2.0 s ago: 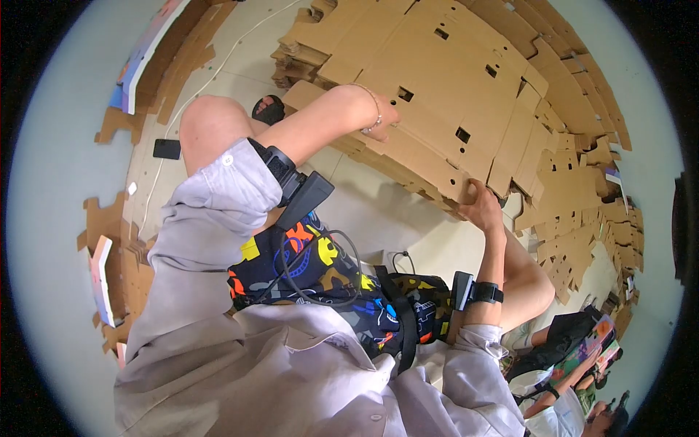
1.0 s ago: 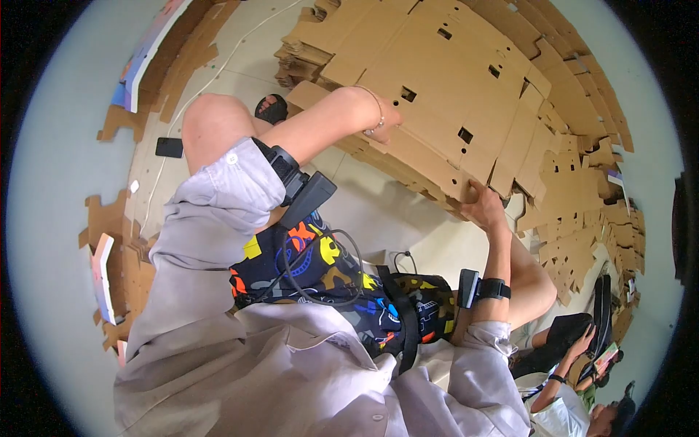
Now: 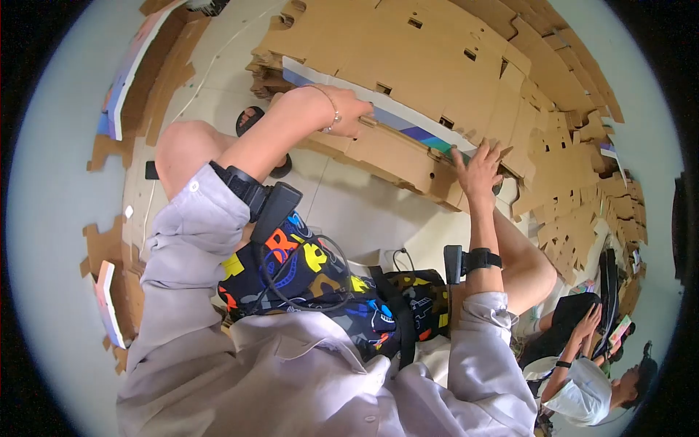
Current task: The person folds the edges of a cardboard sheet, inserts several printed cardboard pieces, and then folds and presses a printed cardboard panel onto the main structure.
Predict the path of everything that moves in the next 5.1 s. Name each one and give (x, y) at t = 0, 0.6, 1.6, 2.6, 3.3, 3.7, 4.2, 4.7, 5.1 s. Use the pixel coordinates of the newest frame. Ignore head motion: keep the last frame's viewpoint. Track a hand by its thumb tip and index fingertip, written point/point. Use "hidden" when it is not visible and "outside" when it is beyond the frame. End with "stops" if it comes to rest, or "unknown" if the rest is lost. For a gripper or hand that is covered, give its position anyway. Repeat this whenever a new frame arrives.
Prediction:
printed die-cut cardboard box blank: (421, 70) (433, 70) (443, 84) (413, 89) (425, 95) (422, 83) (421, 85) (425, 87) (433, 87)
left hand: (357, 135)/(369, 113) (349, 80)/(322, 54) (424, 120)/(391, 107) (386, 138)/(382, 116) (376, 170)/(381, 130) (383, 158)/(376, 137) (405, 104)/(382, 103) (396, 85)/(379, 87) (399, 129)/(383, 106)
right hand: (457, 152)/(488, 142) (466, 146)/(490, 135) (518, 160)/(512, 170) (448, 161)/(460, 151) (404, 186)/(421, 149) (417, 175)/(426, 163) (436, 120)/(444, 134) (443, 110)/(447, 114) (438, 121)/(446, 130)

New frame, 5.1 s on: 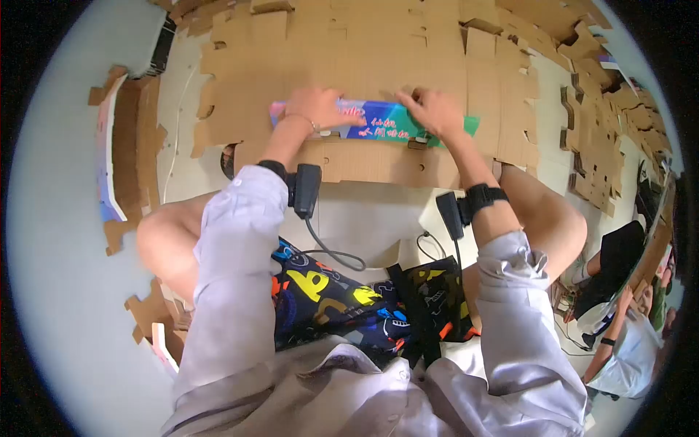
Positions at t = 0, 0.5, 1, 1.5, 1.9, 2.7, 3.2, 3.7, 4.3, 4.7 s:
printed die-cut cardboard box blank: (377, 63) (375, 63) (341, 154) (361, 177) (360, 176) (360, 173) (353, 182) (371, 154) (381, 161) (374, 163)
left hand: (360, 124)/(337, 103) (339, 122)/(337, 105) (330, 226)/(323, 201) (344, 255)/(344, 235) (335, 161)/(331, 140) (276, 145)/(252, 144) (244, 148)/(225, 143) (274, 94)/(255, 98) (292, 109)/(272, 103) (296, 108)/(276, 107)
right hand: (401, 97)/(418, 101) (467, 129)/(462, 117) (460, 218)/(455, 190) (384, 250)/(385, 219) (399, 141)/(409, 129) (433, 117)/(463, 90) (490, 144)/(518, 138) (476, 73)/(493, 45) (479, 119)/(482, 117) (464, 111)/(473, 109)

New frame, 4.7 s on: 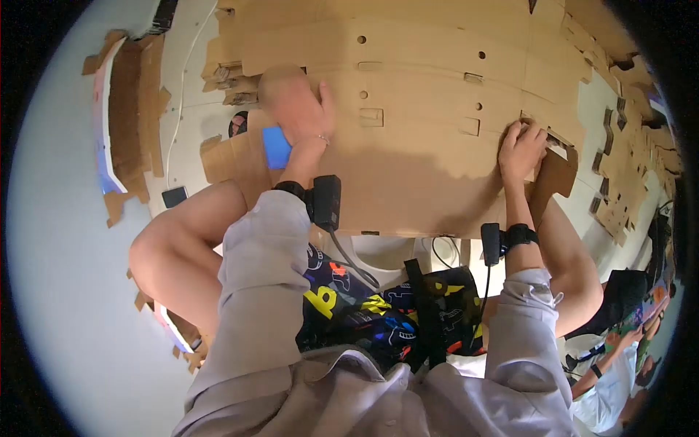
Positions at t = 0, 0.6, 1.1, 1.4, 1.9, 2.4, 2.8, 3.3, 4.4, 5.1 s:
printed die-cut cardboard box blank: (410, 164) (416, 168) (409, 168) (416, 180) (415, 189) (415, 190) (417, 197) (414, 185) (410, 172) (406, 176)
left hand: (324, 85)/(299, 80) (295, 70)/(302, 68) (208, 69)/(256, 53) (213, 77)/(207, 68) (308, 75)/(299, 57) (321, 66)/(286, 58) (265, 54)/(294, 51) (287, 85)/(300, 58) (321, 86)/(333, 72) (361, 95)/(353, 71)
right hand: (517, 123)/(527, 122) (572, 128)/(557, 114) (582, 143)/(571, 129) (597, 166)/(589, 146) (570, 135)/(563, 122) (563, 131)/(570, 134) (603, 152)/(575, 136) (565, 149)/(561, 135) (522, 128)/(517, 119) (508, 123)/(512, 112)

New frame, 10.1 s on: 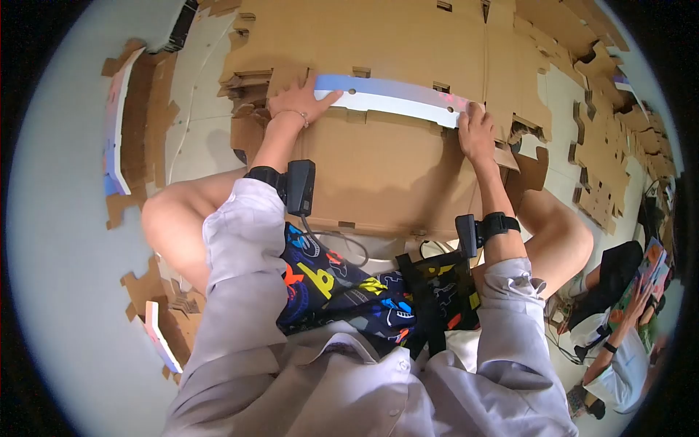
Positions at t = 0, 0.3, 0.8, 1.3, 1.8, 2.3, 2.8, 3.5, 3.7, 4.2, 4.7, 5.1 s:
left hand: (341, 95)/(311, 74) (336, 100)/(312, 76) (339, 108)/(309, 81) (339, 108)/(309, 81) (257, 58)/(251, 64) (197, 131)/(209, 135) (248, 137)/(256, 140) (289, 144)/(296, 138) (294, 139)/(298, 133) (308, 125)/(293, 133) (314, 128)/(290, 129) (312, 128)/(288, 129)
right hand: (461, 117)/(471, 106) (465, 118)/(473, 104) (465, 130)/(482, 113) (463, 130)/(482, 114) (516, 158)/(517, 164) (507, 181)/(508, 195) (518, 176)/(539, 182) (513, 167)/(519, 178) (511, 165)/(515, 178) (500, 156)/(504, 168) (446, 159)/(450, 155) (427, 170)/(434, 147)

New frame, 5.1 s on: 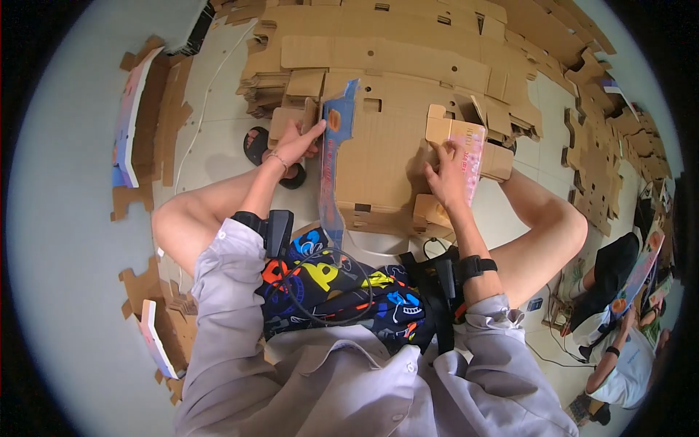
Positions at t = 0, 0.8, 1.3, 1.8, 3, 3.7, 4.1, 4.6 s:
printed die-cut cardboard box blank: (399, 156) (405, 165) (407, 164) (408, 166) (406, 165) (414, 166) (404, 165) (410, 157)
left hand: (326, 123)/(300, 127) (334, 126)/(325, 141) (347, 133)/(332, 142) (349, 134)/(336, 144) (346, 134)/(328, 149) (349, 135)/(315, 147) (348, 136)/(315, 145) (338, 126)/(304, 135)
right hand: (430, 166)/(435, 144) (417, 176)/(425, 155) (467, 149)/(469, 142) (476, 149)/(481, 145) (437, 155)/(443, 147) (490, 150)/(507, 150) (466, 166)/(477, 170) (481, 166)/(492, 149)

